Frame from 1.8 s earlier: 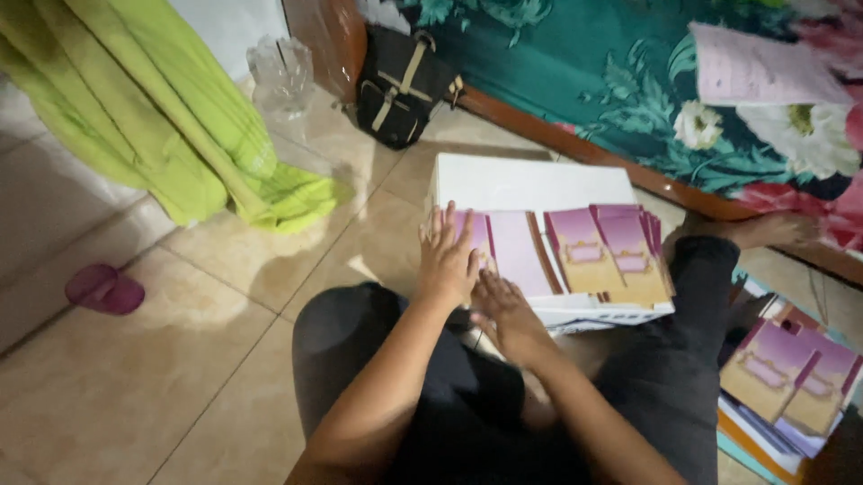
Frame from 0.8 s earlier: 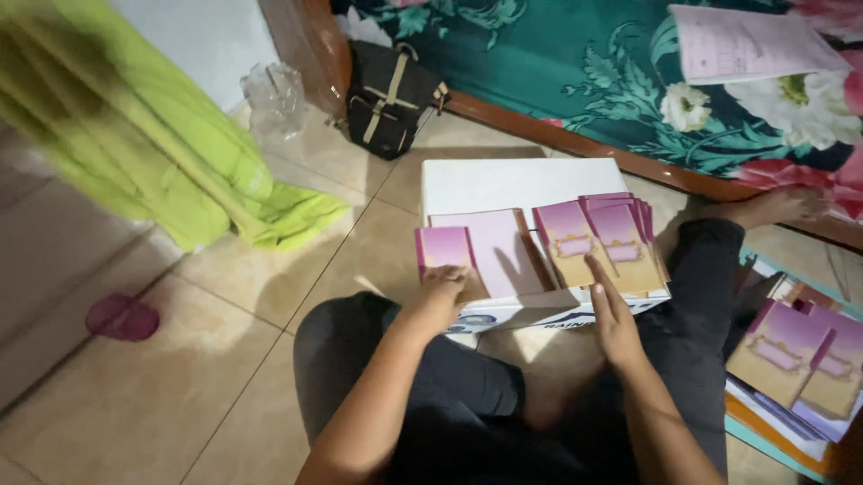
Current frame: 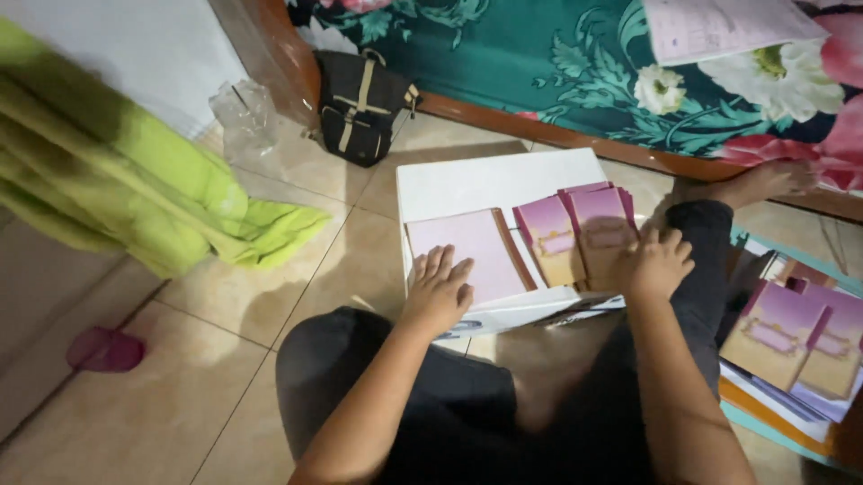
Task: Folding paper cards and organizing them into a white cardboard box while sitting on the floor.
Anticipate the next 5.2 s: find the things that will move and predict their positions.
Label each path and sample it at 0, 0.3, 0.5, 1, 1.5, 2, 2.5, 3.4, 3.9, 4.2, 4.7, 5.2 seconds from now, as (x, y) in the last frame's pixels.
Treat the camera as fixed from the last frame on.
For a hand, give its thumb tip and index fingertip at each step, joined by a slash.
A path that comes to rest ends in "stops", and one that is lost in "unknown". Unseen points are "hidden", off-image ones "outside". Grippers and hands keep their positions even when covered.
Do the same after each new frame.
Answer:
purple and gold paper card: (468, 256) (454, 260) (454, 263) (457, 262) (418, 273) (431, 267) (419, 268) (588, 228) (582, 233) stops
purple and gold paper card: hidden hidden hidden hidden (473, 252) (473, 252) (473, 252) (473, 252) (461, 259) (461, 260) (424, 274) (430, 271)
left hand: (471, 287)/(468, 260) (476, 289)/(455, 257) (476, 292)/(458, 258) (474, 292)/(463, 261) (434, 250)/(412, 221) (433, 269)/(430, 240) (452, 321)/(463, 285) (490, 271)/(485, 247) (468, 290)/(466, 267) (465, 294)/(465, 273) (435, 270)/(431, 241) (441, 278)/(435, 252)
right hand: (629, 252)/(649, 236) (503, 271)/(523, 258) (516, 267)/(521, 250) (523, 266)/(520, 255) (456, 311)/(445, 289) (447, 267)/(446, 236) (617, 267)/(605, 238) (570, 276)/(576, 258) (524, 273)/(528, 255) (528, 257)/(527, 253) (448, 313)/(452, 292) (452, 286)/(450, 252)

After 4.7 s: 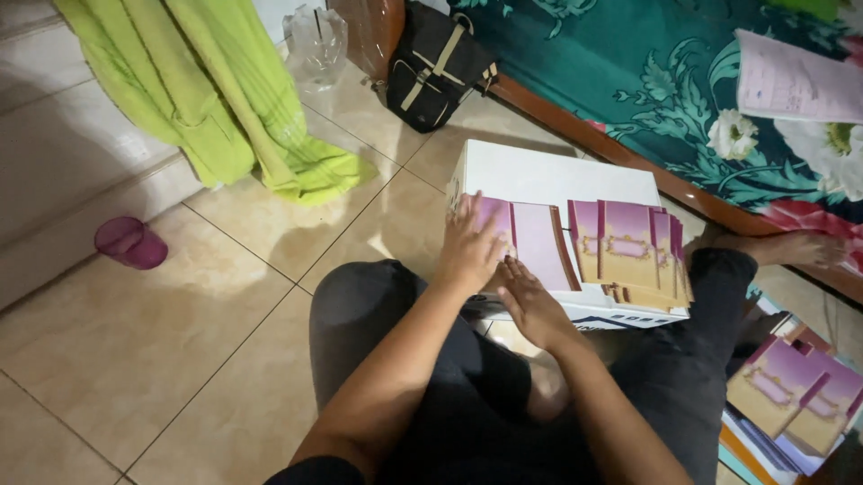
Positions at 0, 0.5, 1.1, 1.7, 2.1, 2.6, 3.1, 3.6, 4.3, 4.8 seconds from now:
purple and gold paper card: (491, 240) (484, 240) (522, 253) (645, 241) (649, 242) (649, 242) (649, 242) (649, 242) (649, 242) hidden
purple and gold paper card: (538, 245) (538, 245) (538, 245) (538, 245) (523, 238) (533, 232) (493, 234) (488, 240) (587, 245) (652, 239)
left hand: (492, 240)/(495, 210) (490, 250)/(487, 224) (526, 304)/(533, 274) (529, 268)/(522, 239) (530, 271)/(518, 239) (527, 269)/(518, 238) (506, 232)/(495, 209) (491, 261)/(495, 244) (564, 284)/(573, 262) (538, 269)/(531, 241)
right hand: (502, 283)/(501, 266) (497, 260)/(500, 227) (584, 288)/(561, 288) (667, 257)/(684, 254) (565, 255)/(571, 258) (583, 248)/(584, 240) (511, 279)/(511, 259) (500, 247)/(502, 214) (604, 262)/(582, 264) (651, 251)/(680, 255)

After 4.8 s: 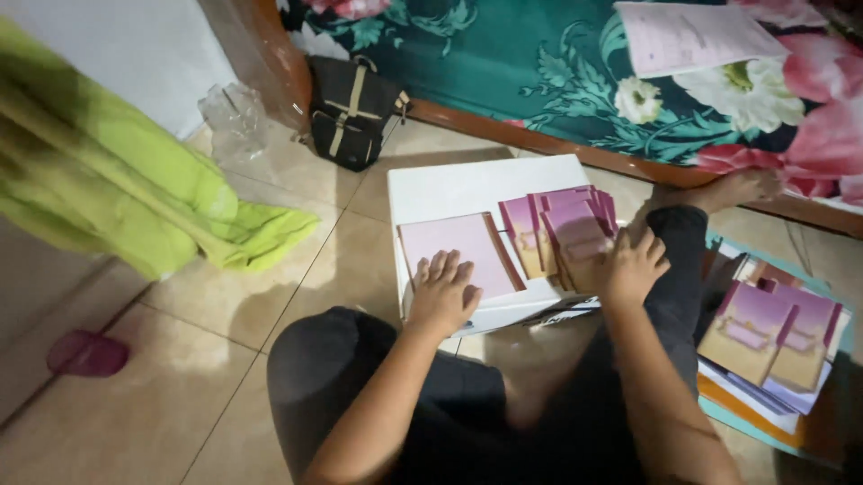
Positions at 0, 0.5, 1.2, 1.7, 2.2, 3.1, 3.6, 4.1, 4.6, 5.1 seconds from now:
purple and gold paper card: (458, 257) (448, 268) (445, 270) (410, 275) (428, 273) (583, 234) (576, 247) stops
purple and gold paper card: hidden hidden hidden (469, 258) (469, 258) (469, 258) (459, 259) (418, 263) (424, 267) (430, 288)
left hand: (479, 293)/(469, 266) (470, 297)/(454, 268) (491, 299)/(455, 275) (437, 275)/(436, 252) (447, 284)/(436, 254) (481, 299)/(465, 262) (480, 298)/(455, 260) (437, 265)/(420, 228) (435, 271)/(430, 246) (454, 345)/(446, 289)
right hand: (591, 247)/(619, 244) (504, 279)/(516, 264) (526, 241)/(501, 230) (444, 298)/(442, 278) (471, 331)/(462, 296) (602, 252)/(617, 239) (513, 269)/(516, 256) (454, 305)/(456, 290) (450, 274)/(449, 244) (488, 292)/(488, 286)

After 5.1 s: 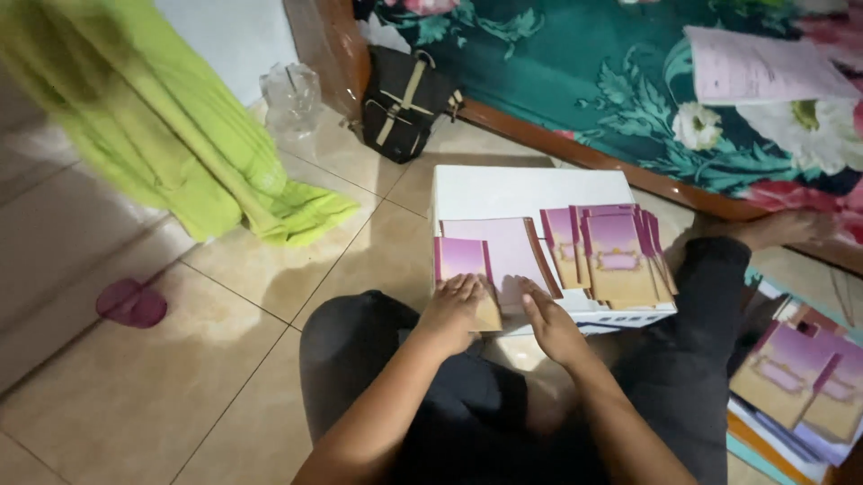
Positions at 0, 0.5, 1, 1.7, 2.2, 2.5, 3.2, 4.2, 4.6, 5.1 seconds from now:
purple and gold paper card: (467, 283) (617, 236) (594, 255) (594, 255) (594, 255) (594, 255) (594, 255) hidden hidden hidden
purple and gold paper card: (507, 252) (507, 252) (496, 260) (472, 256) (460, 265) (461, 261) (493, 270) (611, 258) stops
purple and gold paper card: hidden hidden hidden (500, 245) (500, 245) (500, 245) (500, 245) (487, 261) (493, 261) (456, 265)
left hand: (481, 342)/(479, 286) (517, 285)/(502, 256) (514, 297)/(489, 258) (484, 255)/(478, 241) (473, 280)/(469, 262) (479, 279)/(470, 255) (513, 309)/(520, 277) (512, 301)/(497, 281) (508, 291)/(500, 287) (474, 273)/(474, 257)
right hand: (524, 292)/(522, 287) (631, 268)/(640, 270) (534, 276)/(552, 274) (513, 284)/(507, 277) (478, 254)/(475, 231) (514, 314)/(504, 290) (532, 268)/(534, 281) (546, 276)/(550, 271) (568, 256)/(533, 247) (489, 299)/(486, 281)

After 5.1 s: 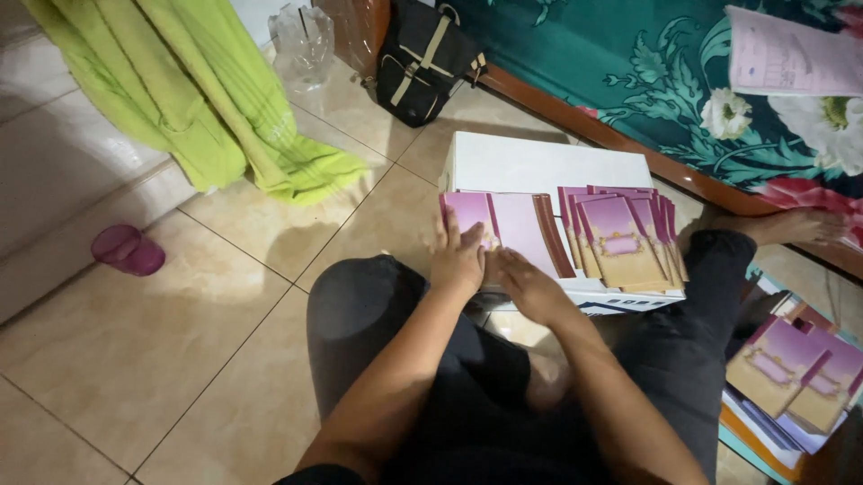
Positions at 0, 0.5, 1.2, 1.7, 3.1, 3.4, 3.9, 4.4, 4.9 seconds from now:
purple and gold paper card: (471, 237) (469, 237) (527, 238) (645, 244) (636, 252) (636, 252) (636, 252) hidden hidden
purple and gold paper card: (520, 233) (520, 233) (520, 233) (520, 233) (474, 238) (473, 244) (485, 242) (600, 226) (605, 243)
left hand: (483, 247)/(483, 231) (474, 249)/(466, 224) (507, 253)/(498, 247) (525, 284)/(510, 254) (480, 249)/(477, 216) (481, 252)/(475, 228) (475, 244)/(450, 236) (510, 248)/(505, 216) (525, 279)/(515, 251)
right hand: (498, 275)/(495, 257) (495, 279)/(490, 253) (542, 277)/(541, 259) (654, 261)/(682, 250) (501, 274)/(499, 257) (482, 241)/(480, 204) (505, 268)/(518, 248) (608, 247)/(609, 235) (552, 257)/(561, 256)

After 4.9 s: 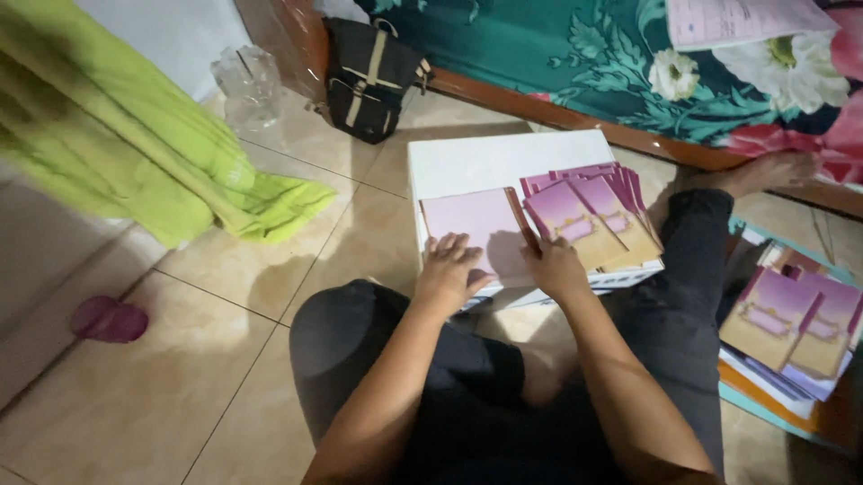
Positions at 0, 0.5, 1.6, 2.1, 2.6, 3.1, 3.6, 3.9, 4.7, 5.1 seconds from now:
purple and gold paper card: (476, 236) (461, 244) (440, 249) (447, 245) (502, 203) (578, 223) (571, 226) stops
purple and gold paper card: hidden hidden (478, 229) (478, 229) (478, 229) (478, 229) (472, 239) (451, 238) (453, 250) (422, 260)
left hand: (494, 280)/(480, 253) (491, 269)/(482, 266) (453, 263)/(451, 244) (442, 246)/(417, 229) (488, 218)/(473, 200) (557, 253)/(554, 221) (444, 244)/(421, 230) (435, 243)/(412, 220) (464, 268)/(461, 253) (441, 247)/(432, 227)
right hand: (519, 252)/(531, 248) (559, 224)/(538, 230) (446, 244)/(445, 220) (485, 303)/(483, 287) (699, 223)/(700, 208) (682, 247)/(684, 231) (516, 255)/(529, 236) (499, 262)/(512, 240) (510, 255)/(514, 241) (464, 282)/(461, 264)

